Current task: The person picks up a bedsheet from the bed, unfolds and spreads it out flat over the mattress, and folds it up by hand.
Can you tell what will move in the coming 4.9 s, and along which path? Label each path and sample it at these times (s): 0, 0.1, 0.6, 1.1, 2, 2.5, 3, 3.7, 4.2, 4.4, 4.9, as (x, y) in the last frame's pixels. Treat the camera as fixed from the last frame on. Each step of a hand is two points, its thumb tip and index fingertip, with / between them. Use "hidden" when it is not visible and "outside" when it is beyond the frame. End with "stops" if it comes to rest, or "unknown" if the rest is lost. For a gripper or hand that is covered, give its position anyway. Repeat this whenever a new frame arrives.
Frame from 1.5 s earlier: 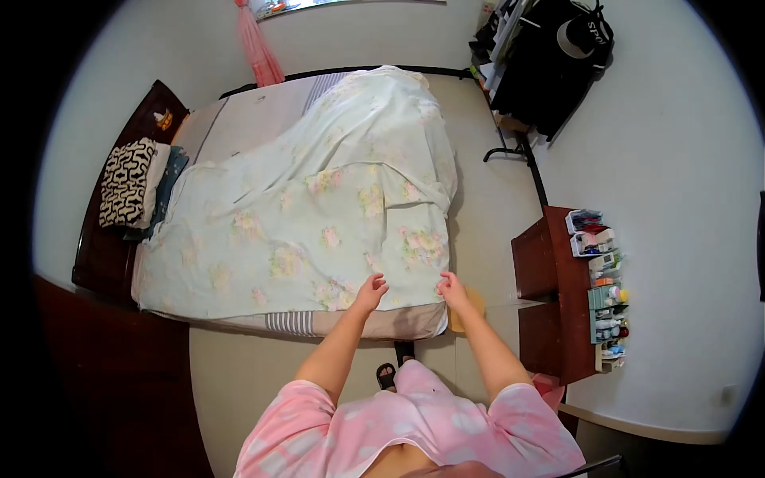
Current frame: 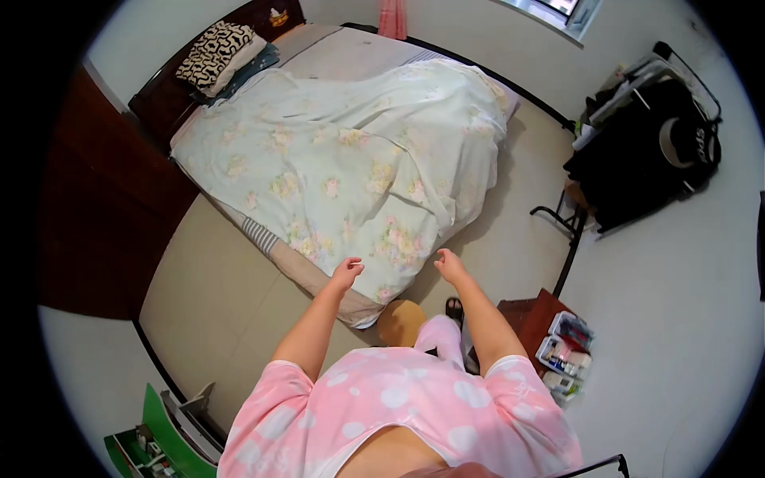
pale green floral bedsheet: (353, 167) (353, 167) (367, 179) (376, 172) (356, 162) (356, 162) (409, 87) (412, 75) (399, 101) (404, 109) (409, 137)
left hand: (364, 266)/(362, 260) (369, 259)/(366, 254) (420, 259)/(416, 259) (424, 251)/(422, 251) (441, 194)/(436, 194) (458, 135)/(454, 136) (458, 117)/(452, 117) (464, 79)/(464, 77) (418, 96)/(416, 91) (412, 105)/(411, 101) (395, 151)/(396, 148)
right hand: (435, 263)/(440, 253) (439, 248)/(443, 237) (442, 210)/(435, 205) (474, 183)/(471, 181) (511, 166)/(510, 153) (501, 102)/(501, 98) (484, 86)/(485, 83) (508, 112)/(507, 113) (524, 152)/(526, 152) (528, 163)/(528, 162) (519, 212)/(516, 208)

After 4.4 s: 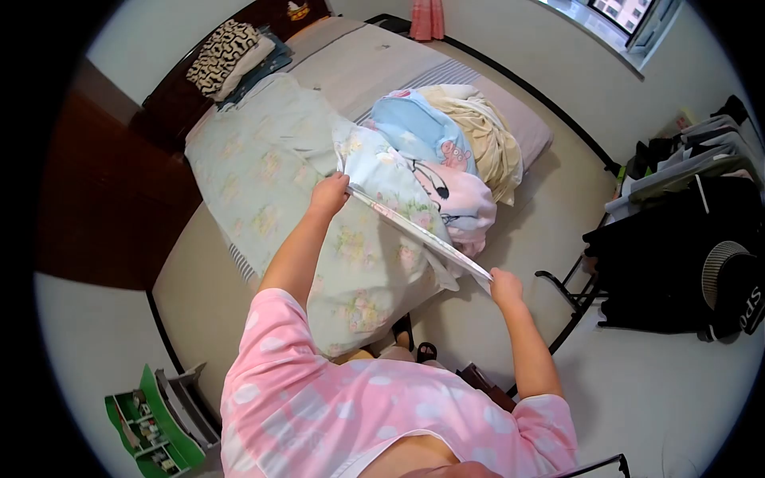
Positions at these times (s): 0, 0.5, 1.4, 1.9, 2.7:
pale green floral bedsheet: (325, 206) (327, 244) (276, 238) (290, 248) (259, 253)
left hand: (345, 192)/(343, 186) (315, 255)/(316, 251) (279, 287)/(280, 287) (277, 297)/(279, 296) (262, 339)/(265, 331)
right hand: (492, 279)/(494, 278) (461, 336)/(459, 330) (385, 371)/(386, 366) (354, 378)/(356, 375) (309, 371)/(309, 361)

